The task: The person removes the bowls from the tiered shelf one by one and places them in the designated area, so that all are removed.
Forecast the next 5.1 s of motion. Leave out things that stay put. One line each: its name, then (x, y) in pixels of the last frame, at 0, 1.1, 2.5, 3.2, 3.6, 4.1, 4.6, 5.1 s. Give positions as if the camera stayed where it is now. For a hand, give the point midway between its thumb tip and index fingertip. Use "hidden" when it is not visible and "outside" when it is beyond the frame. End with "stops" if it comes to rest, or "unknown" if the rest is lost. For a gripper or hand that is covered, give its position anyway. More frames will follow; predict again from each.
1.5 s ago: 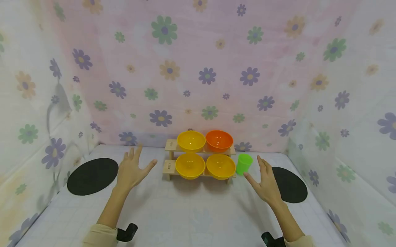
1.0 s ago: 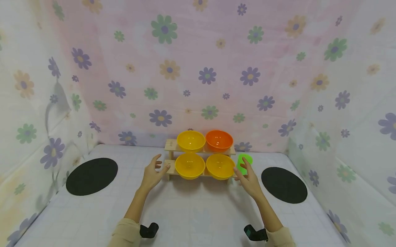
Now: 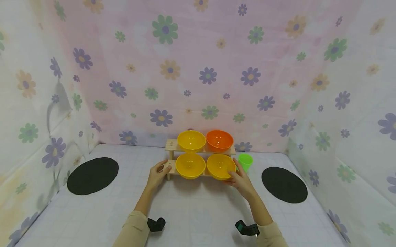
yellow plastic bowl: (222, 167) (209, 201) (175, 203) stops
right hand: (235, 165) (221, 198) (187, 199) (209, 184) (216, 165) (209, 162) (205, 162) (206, 164)

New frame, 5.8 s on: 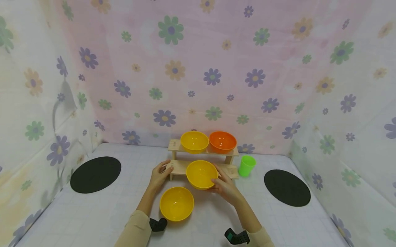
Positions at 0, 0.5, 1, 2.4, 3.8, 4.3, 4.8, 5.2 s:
yellow plastic bowl: (202, 175) (206, 186) (209, 195) (210, 202) stops
right hand: (216, 172) (220, 182) (222, 191) (227, 195) (238, 144) (235, 141) (236, 143) (238, 146)

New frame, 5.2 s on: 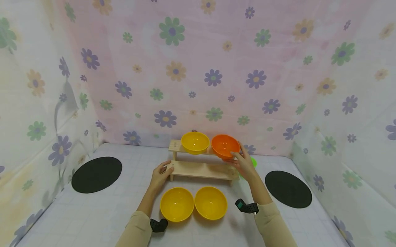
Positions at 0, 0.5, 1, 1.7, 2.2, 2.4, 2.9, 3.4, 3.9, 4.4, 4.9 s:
orange plastic bowl: (226, 147) (228, 156) (230, 163) (234, 174) (237, 186) (239, 190) (245, 196) (244, 201) stops
right hand: (239, 147) (242, 155) (244, 162) (248, 173) (251, 184) (253, 188) (257, 194) (257, 199) (256, 201) (259, 191) (249, 168)

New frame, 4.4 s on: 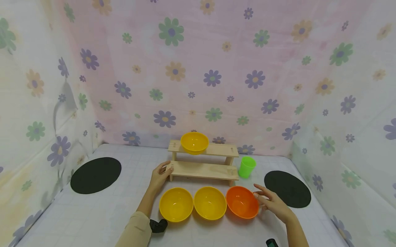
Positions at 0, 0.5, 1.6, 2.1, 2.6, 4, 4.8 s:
yellow plastic bowl: (195, 143) (195, 143) (195, 143) (195, 143) (195, 144) (202, 152) (218, 166)
right hand: (258, 190) (249, 168) (220, 145) (212, 144) (207, 141) (214, 149) (232, 163)

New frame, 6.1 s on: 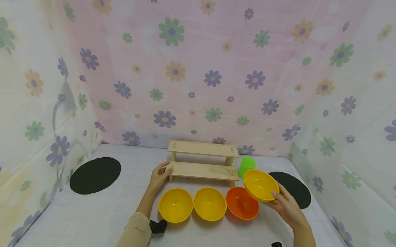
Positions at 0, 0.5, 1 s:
yellow plastic bowl: (261, 186) (272, 192) (275, 201)
right hand: (275, 185) (286, 193) (291, 203)

